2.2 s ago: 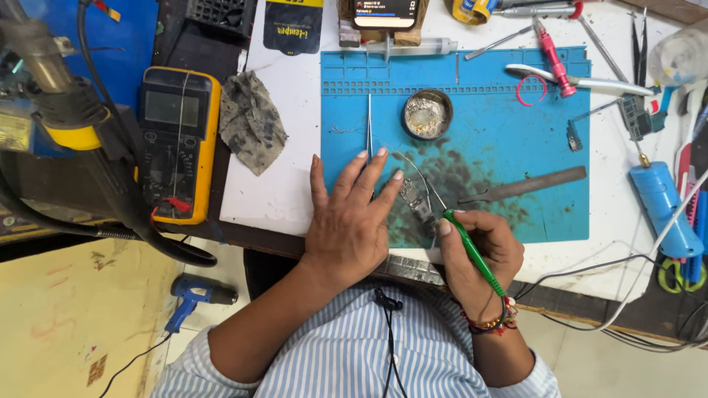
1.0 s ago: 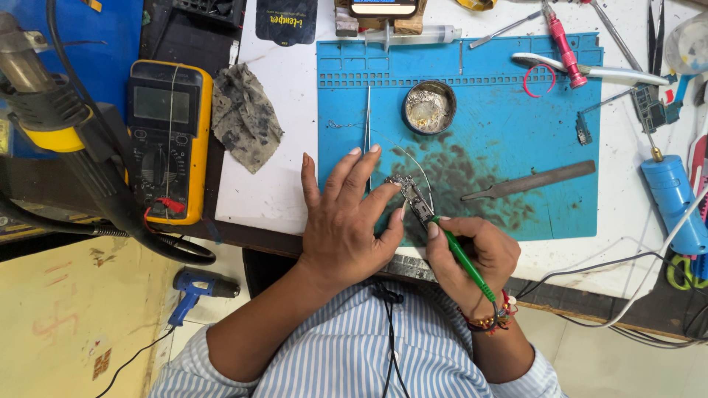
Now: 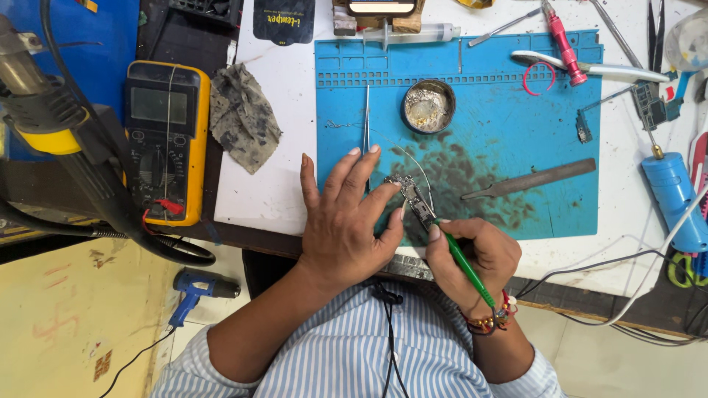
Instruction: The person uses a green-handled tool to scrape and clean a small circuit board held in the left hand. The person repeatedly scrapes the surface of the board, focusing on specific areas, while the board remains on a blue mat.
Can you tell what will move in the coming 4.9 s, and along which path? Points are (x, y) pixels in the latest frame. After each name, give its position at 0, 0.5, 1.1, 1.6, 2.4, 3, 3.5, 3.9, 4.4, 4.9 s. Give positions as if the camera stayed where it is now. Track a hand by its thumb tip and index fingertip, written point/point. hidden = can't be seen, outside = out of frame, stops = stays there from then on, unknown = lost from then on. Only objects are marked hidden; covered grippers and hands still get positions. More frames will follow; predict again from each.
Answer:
green-handled tool: (459, 256) (457, 257) (453, 257) (453, 257) (457, 256) (457, 260) (458, 257) (477, 238) (500, 216) (466, 256)
left hand: (400, 214)/(392, 188) (400, 214)/(393, 188) (399, 214)/(393, 187) (400, 214)/(393, 188) (399, 214)/(392, 188) (400, 213)/(392, 188) (399, 213)/(392, 188) (400, 216)/(387, 207) (416, 225)/(394, 191) (405, 234)/(400, 200)
right hand: (438, 227)/(448, 227) (434, 228)/(443, 226) (433, 228)/(442, 226) (434, 229)/(443, 227) (434, 229)/(444, 227) (435, 229)/(443, 227) (436, 229)/(445, 229) (458, 216)/(458, 199) (507, 196)/(492, 185) (447, 236)/(455, 227)

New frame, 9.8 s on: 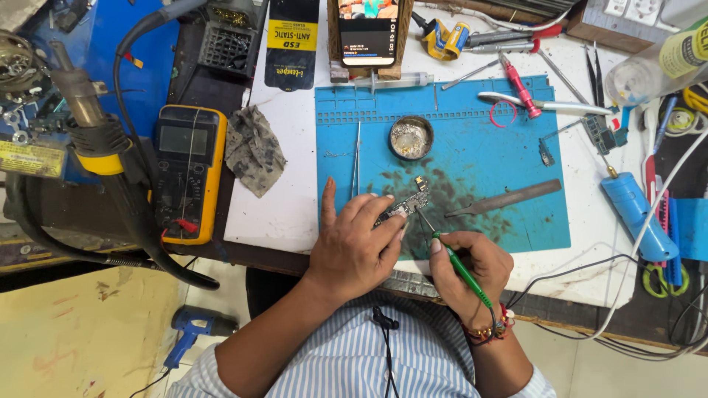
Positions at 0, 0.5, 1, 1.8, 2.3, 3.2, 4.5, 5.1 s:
left hand: (400, 235)/(400, 218) (402, 236)/(400, 216) (402, 236)/(401, 220) (403, 234)/(401, 215) (399, 239)/(399, 217) (397, 228)/(397, 213) (386, 225)/(394, 197) (387, 222)/(389, 204)

